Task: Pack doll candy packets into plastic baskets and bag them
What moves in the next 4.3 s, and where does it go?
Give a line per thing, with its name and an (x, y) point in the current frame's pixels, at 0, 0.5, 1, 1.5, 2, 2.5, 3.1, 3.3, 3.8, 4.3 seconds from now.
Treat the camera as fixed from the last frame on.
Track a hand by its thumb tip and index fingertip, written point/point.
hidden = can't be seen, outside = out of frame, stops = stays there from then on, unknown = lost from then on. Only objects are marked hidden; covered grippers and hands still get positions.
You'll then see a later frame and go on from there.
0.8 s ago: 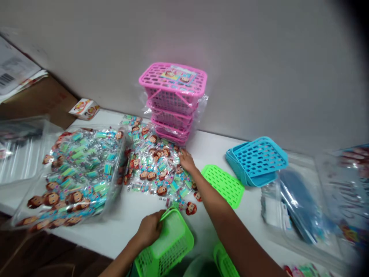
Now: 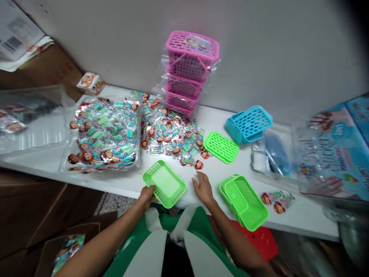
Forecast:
green plastic basket: (165, 183) (179, 184) (188, 187) (191, 188) stops
stack of nested green baskets: (244, 202) (246, 202) (258, 196) stops
bunch of doll candy packets: hidden hidden hidden (180, 172) (168, 177) (182, 188) (175, 185) (175, 182) (181, 182) (182, 184)
left hand: (157, 184)/(159, 187) (169, 179)/(160, 168) (172, 176)/(168, 169) (177, 159)/(177, 158) (169, 165)/(167, 165) (182, 172)/(184, 168) (178, 177)/(177, 173) (178, 174)/(177, 171) (184, 174)/(183, 169) (182, 172)/(182, 170)
right hand: (195, 179)/(197, 171) (218, 198)/(218, 192) (197, 166)/(197, 162) (183, 164)/(185, 165) (190, 147)/(189, 144) (187, 174)/(180, 175) (191, 140)/(196, 135) (192, 135)/(194, 135) (200, 146)/(197, 146) (185, 167)/(182, 163)

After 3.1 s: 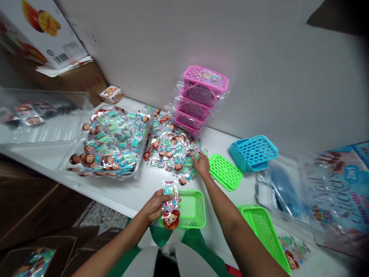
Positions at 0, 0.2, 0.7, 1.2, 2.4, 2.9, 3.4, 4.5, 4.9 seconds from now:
bunch of doll candy packets: (170, 205) (171, 202) (177, 203) (178, 205) (181, 194) (176, 198) (180, 204) (181, 196) (176, 195)
left hand: (175, 197)/(175, 192) (176, 194)/(174, 190) (182, 194)/(182, 188) (180, 192)/(181, 190) (183, 181)/(182, 175) (178, 183)/(180, 180) (182, 187)/(184, 186) (186, 186)/(186, 180) (181, 185)/(180, 176)
right hand: (194, 158)/(199, 154) (195, 154)/(197, 154) (202, 166)/(199, 166) (184, 187)/(181, 182) (185, 180)/(183, 178) (198, 164)/(201, 161) (189, 194)/(179, 191) (188, 180)/(185, 183) (207, 171)/(208, 170)

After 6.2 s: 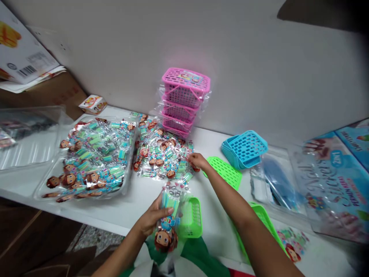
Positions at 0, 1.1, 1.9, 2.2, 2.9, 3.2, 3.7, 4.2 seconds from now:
bunch of doll candy packets: (168, 219) (162, 216) (164, 223) (170, 227) (159, 231) (157, 230) (170, 223) (156, 216)
left hand: (174, 210)/(176, 194) (165, 206)/(165, 197) (169, 214)/(171, 206) (174, 226)/(177, 208) (164, 224)/(169, 212) (162, 224)/(165, 213) (173, 235)/(180, 213) (159, 207)/(161, 201)
right hand: (187, 157)/(187, 161) (182, 179)/(180, 182) (199, 179)/(199, 174) (179, 181)/(177, 180) (184, 174)/(181, 165) (190, 174)/(190, 176) (178, 197)/(180, 202) (196, 157)/(194, 155)

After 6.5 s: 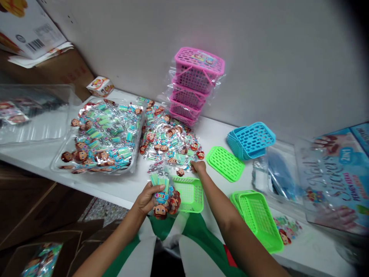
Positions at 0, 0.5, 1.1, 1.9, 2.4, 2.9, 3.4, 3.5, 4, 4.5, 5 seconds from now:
bunch of doll candy packets: (163, 193) (167, 199) (160, 196) (164, 194) (171, 194) (167, 196) (173, 200) (173, 198) (173, 203) (180, 218) (176, 221)
left hand: (166, 188)/(167, 183) (169, 192)/(172, 186) (163, 191)/(165, 183) (166, 192)/(168, 182) (173, 196)/(177, 185) (169, 198)/(172, 186) (177, 202)/(180, 189) (178, 205)/(179, 190) (174, 207)/(180, 192) (179, 215)/(186, 205) (180, 213)/(186, 200)

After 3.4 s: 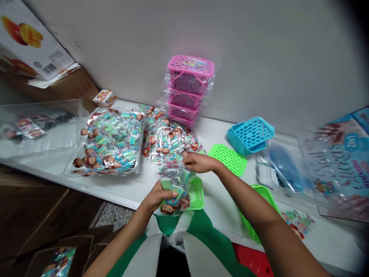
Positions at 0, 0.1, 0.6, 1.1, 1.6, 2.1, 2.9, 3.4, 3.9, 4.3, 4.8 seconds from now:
bunch of doll candy packets: (174, 192) (174, 190) (174, 195) (181, 208) (178, 211) (166, 194) (171, 190) (168, 187) (168, 184) (170, 184) (166, 182)
left hand: (177, 194)/(180, 182) (178, 196)/(180, 183) (175, 198)/(180, 185) (179, 205)/(187, 196) (182, 204)/(187, 194) (168, 188)/(171, 178) (168, 187)/(174, 177) (166, 188)/(171, 179) (167, 183)/(171, 175) (170, 181)/(174, 171) (166, 183)/(170, 174)
right hand: (186, 168)/(190, 172) (186, 171)/(189, 175) (184, 161)/(175, 158) (188, 175)/(183, 179) (185, 183)/(179, 179) (186, 166)/(192, 159) (183, 184)/(177, 178) (205, 144)/(209, 145) (200, 152)/(200, 152) (180, 172)/(178, 173) (202, 152)/(203, 151)

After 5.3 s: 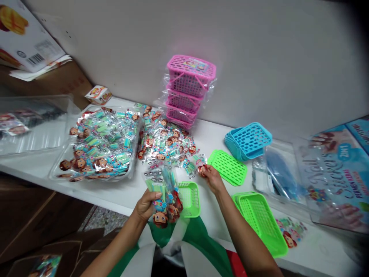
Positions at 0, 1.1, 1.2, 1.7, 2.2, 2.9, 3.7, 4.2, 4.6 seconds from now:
green plastic basket: (187, 200) (187, 200) (187, 200) (187, 200) (187, 200) (187, 200) (172, 203) (181, 197) (181, 197)
bunch of doll candy packets: (163, 197) (157, 196) (159, 196) (165, 205) (174, 223) (170, 221) (190, 197) (173, 201) (172, 199)
left hand: (162, 194)/(168, 181) (156, 196)/(160, 182) (158, 197)/(163, 182) (164, 210)/(170, 191) (168, 233)/(180, 211) (171, 215)/(175, 196) (165, 191)/(159, 177) (159, 203)/(160, 197) (158, 202)/(160, 198)
right hand: (202, 168)/(201, 168) (203, 166)/(204, 163) (195, 171)/(194, 167) (179, 194)/(176, 191) (188, 185)/(174, 178) unknown

